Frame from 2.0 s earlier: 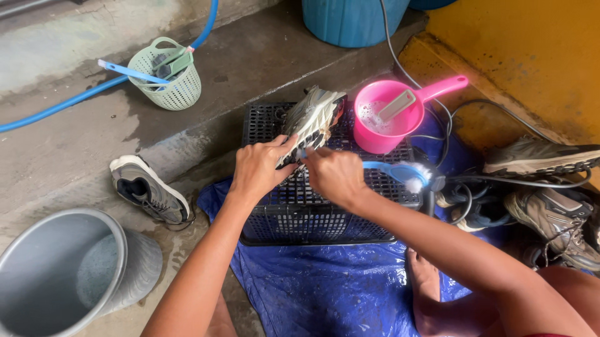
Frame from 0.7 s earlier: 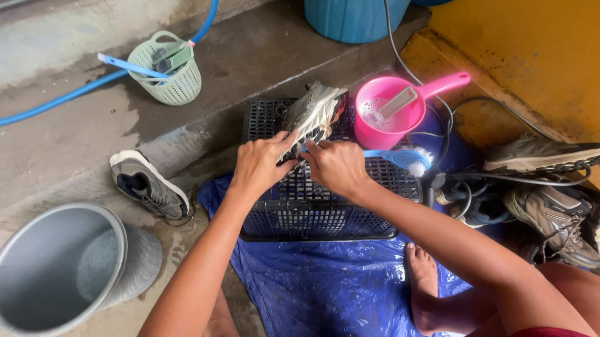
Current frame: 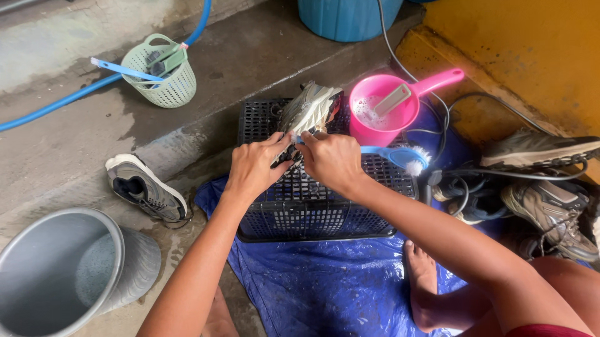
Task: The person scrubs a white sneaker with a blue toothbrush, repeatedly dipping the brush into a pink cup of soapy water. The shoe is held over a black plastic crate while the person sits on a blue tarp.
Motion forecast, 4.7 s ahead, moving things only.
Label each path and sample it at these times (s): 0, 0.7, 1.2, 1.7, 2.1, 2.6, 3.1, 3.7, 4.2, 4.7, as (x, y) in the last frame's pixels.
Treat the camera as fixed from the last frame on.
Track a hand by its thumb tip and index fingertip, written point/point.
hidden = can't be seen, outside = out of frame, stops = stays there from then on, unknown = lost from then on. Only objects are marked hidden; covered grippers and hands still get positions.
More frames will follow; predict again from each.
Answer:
blue scrub brush with white bristles: (367, 150) (362, 163) (363, 158) (364, 161) (363, 160) (364, 157) (361, 165) (360, 160) (362, 156) (361, 141)
right hand: (303, 148)/(303, 137) (299, 163)/(301, 152) (300, 158)/(302, 149) (302, 158)/(304, 152) (300, 158)/(303, 152) (302, 156)/(304, 147) (301, 167)/(303, 160) (297, 154)/(299, 145) (300, 152)/(302, 148) (299, 150)/(296, 146)

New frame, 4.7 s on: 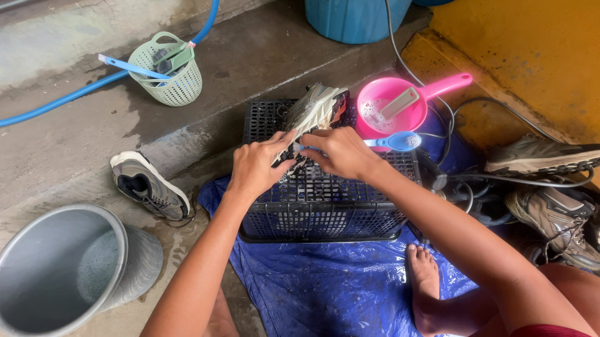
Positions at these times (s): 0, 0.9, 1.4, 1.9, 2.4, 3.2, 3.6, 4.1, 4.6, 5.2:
blue scrub brush with white bristles: (368, 143) (368, 155) (368, 152) (366, 151) (365, 151) (369, 158) (368, 160) (384, 141) (434, 115) (363, 173)
left hand: (290, 163)/(298, 133) (291, 162)/(298, 131) (292, 162)/(300, 133) (293, 161)/(302, 130) (292, 162)/(301, 130) (292, 161)/(301, 133) (294, 163)/(301, 135) (291, 162)/(300, 129) (290, 170)/(299, 128) (289, 180)/(297, 129)
right hand: (306, 151)/(303, 147) (305, 154)/(303, 149) (306, 151)/(301, 146) (308, 157)/(303, 151) (307, 158)/(307, 154) (311, 151)/(308, 148) (312, 151)/(304, 149) (319, 138)/(317, 135) (374, 121)/(372, 116) (306, 163)/(304, 154)

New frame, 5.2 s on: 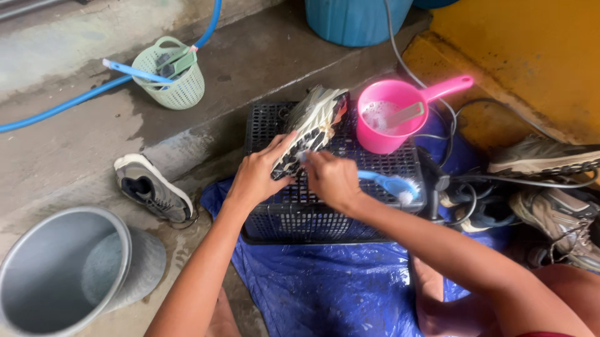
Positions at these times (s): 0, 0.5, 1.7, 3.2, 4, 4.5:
white sneaker with black tread: (310, 128) (309, 128) (297, 122) stops
blue scrub brush with white bristles: (365, 175) (364, 163) (368, 150) (360, 139) (363, 157) (364, 159)
left hand: (291, 182)/(298, 132) (289, 182)/(297, 131) (305, 191)/(301, 114) (287, 202)/(299, 121) stops

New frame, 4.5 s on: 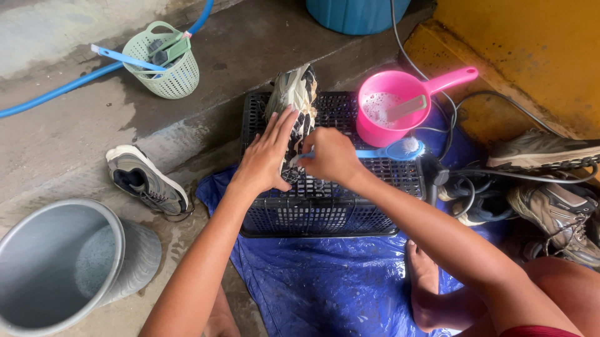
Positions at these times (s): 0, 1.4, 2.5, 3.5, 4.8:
blue scrub brush with white bristles: (364, 154) (365, 165) (360, 165) (353, 165) (358, 164)
right hand: (301, 163)/(304, 157) (306, 167)/(307, 160) (312, 177)/(302, 167) (302, 172)/(298, 167) (304, 167)/(303, 164)

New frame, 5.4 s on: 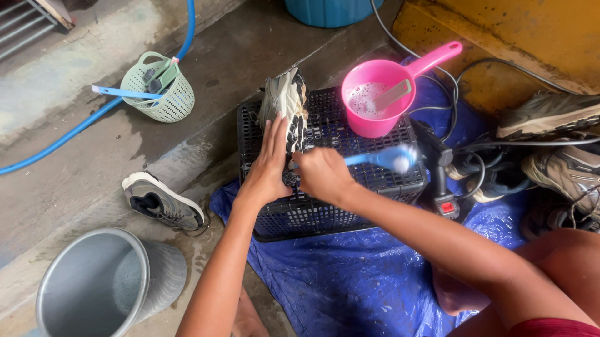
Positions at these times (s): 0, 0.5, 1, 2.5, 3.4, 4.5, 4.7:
white sneaker with black tread: (285, 119) (286, 119) (285, 120) (267, 119) stops
blue scrub brush with white bristles: (355, 160) (355, 160) (352, 145) (346, 144) (347, 147) (348, 143) (344, 146)
left hand: (287, 189)/(284, 121) (288, 190)/(284, 121) (289, 193)/(283, 116) (279, 194)/(273, 110) stops
right hand: (307, 171)/(301, 165) (296, 177)/(298, 169) (296, 173)/(297, 166) (291, 168)/(290, 161) (290, 159)/(292, 153) (294, 156)/(293, 150) (289, 171)/(288, 162)

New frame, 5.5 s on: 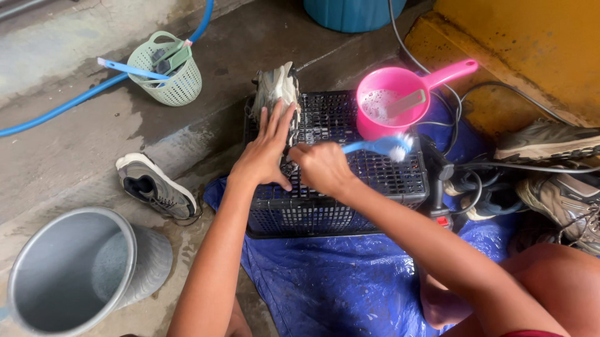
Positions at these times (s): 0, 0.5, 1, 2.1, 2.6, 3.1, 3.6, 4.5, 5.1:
blue scrub brush with white bristles: (352, 147) (348, 139) (351, 141) (345, 139) (346, 140) (345, 137) (340, 140) (432, 102) (423, 108)
right hand: (303, 158)/(296, 161) (304, 162)/(298, 164) (296, 162)/(295, 156) (302, 159)/(298, 166) (304, 160)/(297, 166) (296, 164)/(294, 165) (298, 172)/(293, 167) (395, 93)/(386, 102) (369, 104)/(378, 97)

